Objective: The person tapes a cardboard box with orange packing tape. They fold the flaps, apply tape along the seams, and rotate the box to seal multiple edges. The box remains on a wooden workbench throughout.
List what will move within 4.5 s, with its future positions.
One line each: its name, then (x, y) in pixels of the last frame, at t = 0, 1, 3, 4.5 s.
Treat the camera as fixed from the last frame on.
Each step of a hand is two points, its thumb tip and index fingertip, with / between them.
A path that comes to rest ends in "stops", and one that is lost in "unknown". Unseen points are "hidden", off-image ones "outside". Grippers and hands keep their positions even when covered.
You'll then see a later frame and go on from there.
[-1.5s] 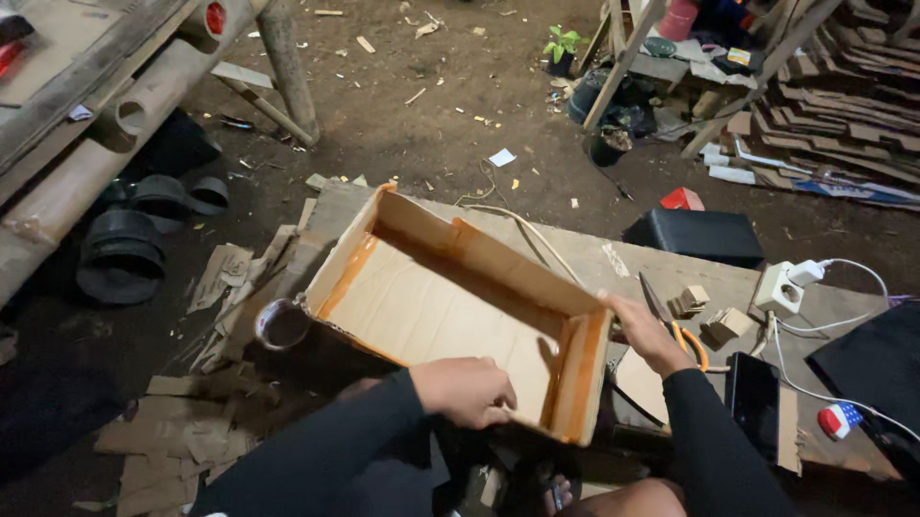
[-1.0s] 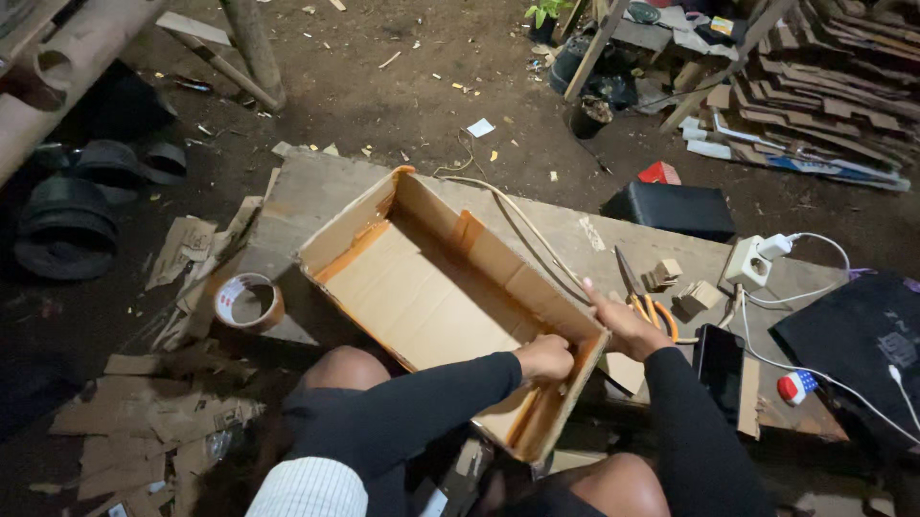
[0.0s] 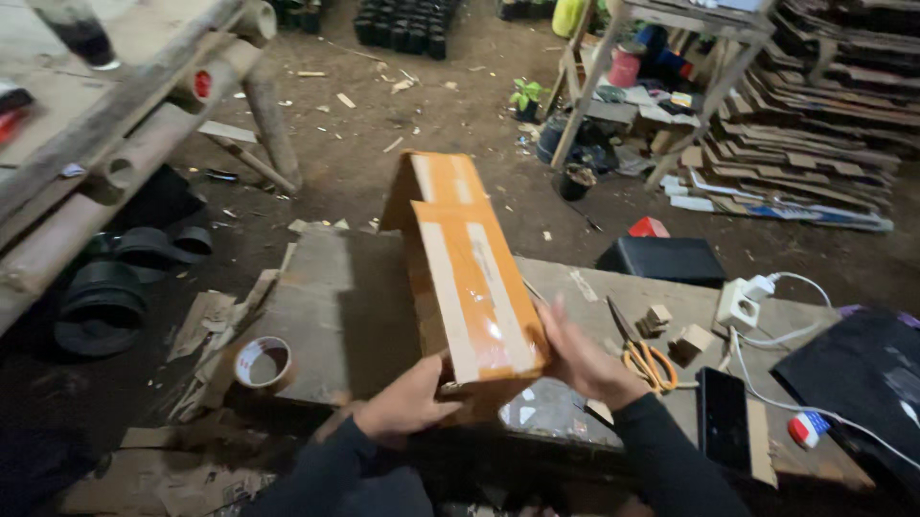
cardboard box with orange tape: (463, 287) (425, 285) (452, 324) (452, 324)
roll of orange packing tape: (264, 363) (264, 363) (287, 342) (462, 207)
left hand: (473, 398)/(485, 358) (428, 363)/(442, 369) (301, 374)/(313, 358) (438, 149)/(434, 160)
right hand: (557, 298)/(514, 287) (511, 340)/(504, 319) (574, 272)/(615, 180) (467, 265)/(487, 216)

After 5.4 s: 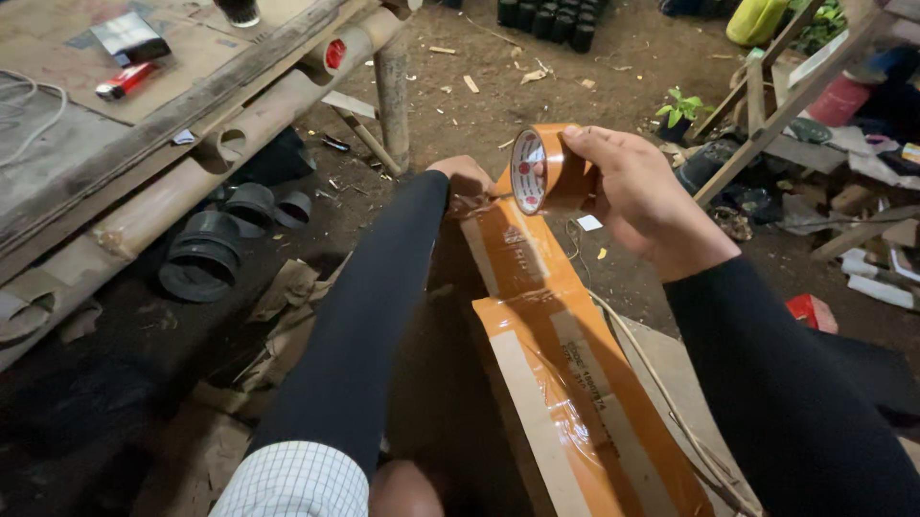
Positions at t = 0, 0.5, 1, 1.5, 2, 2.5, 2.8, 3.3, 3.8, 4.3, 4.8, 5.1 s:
cardboard box with orange tape: (568, 366) (562, 380) (499, 403) (501, 408) (491, 417) (472, 413) (469, 413) (483, 424) (461, 397) (446, 350) (446, 348) (496, 354)
roll of orange packing tape: (546, 169) (552, 258) (475, 306) (491, 363) outside outside outside outside outside outside outside outside
left hand: (505, 201)/(490, 205) (524, 154)/(544, 179) (438, 250)/(438, 256) (419, 258)/(413, 263) (416, 258)/(410, 268) (413, 257)/(401, 269) (409, 258)/(397, 268) (449, 299)/(427, 243) outside outside/(535, 477) outside outside
right hand: (574, 131)/(544, 145) (572, 237)/(549, 245) (479, 339)/(494, 301) (481, 391)/(520, 364) outside outside outside outside outside (649, 516)/outside outside outside

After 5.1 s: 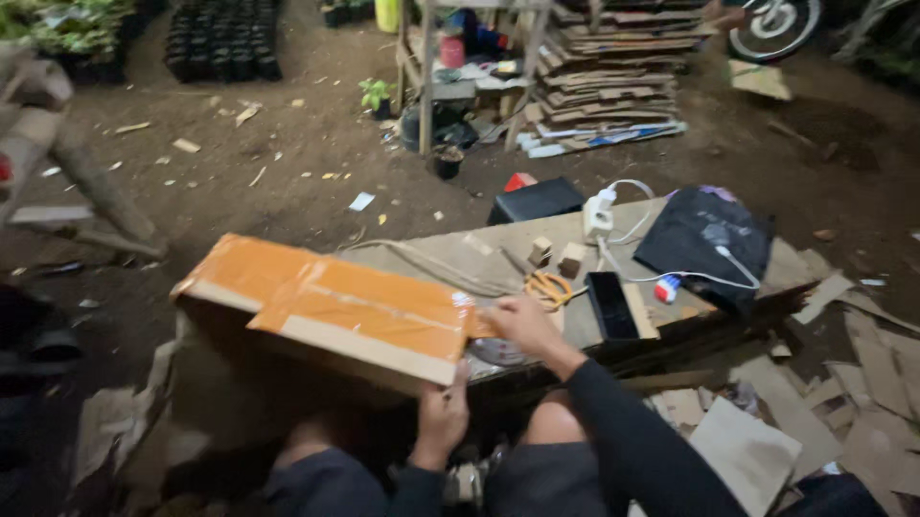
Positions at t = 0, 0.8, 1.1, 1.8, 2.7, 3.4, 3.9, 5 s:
cardboard box with orange tape: (328, 319) (359, 305) (358, 304) (367, 274) (341, 230) (344, 267) (257, 300) (218, 275)
roll of orange packing tape: (497, 340) (509, 355) (504, 350) (340, 159) (490, 290) (470, 292) (347, 255) (372, 268)
left hand: (461, 366)/(458, 350) (478, 401)/(469, 351) (451, 360)/(454, 336) (230, 160)/(314, 158) (170, 191)/(227, 152) (189, 193)/(236, 168) (303, 205)/(251, 156) (366, 410)/(364, 331)
right hand: (482, 315)/(496, 327) (494, 324)/(495, 320) (492, 329)/(499, 326) (397, 137)/(367, 149) (517, 217)/(512, 257) (490, 229)/(486, 259) (364, 189)/(365, 228) (591, 316)/(634, 287)

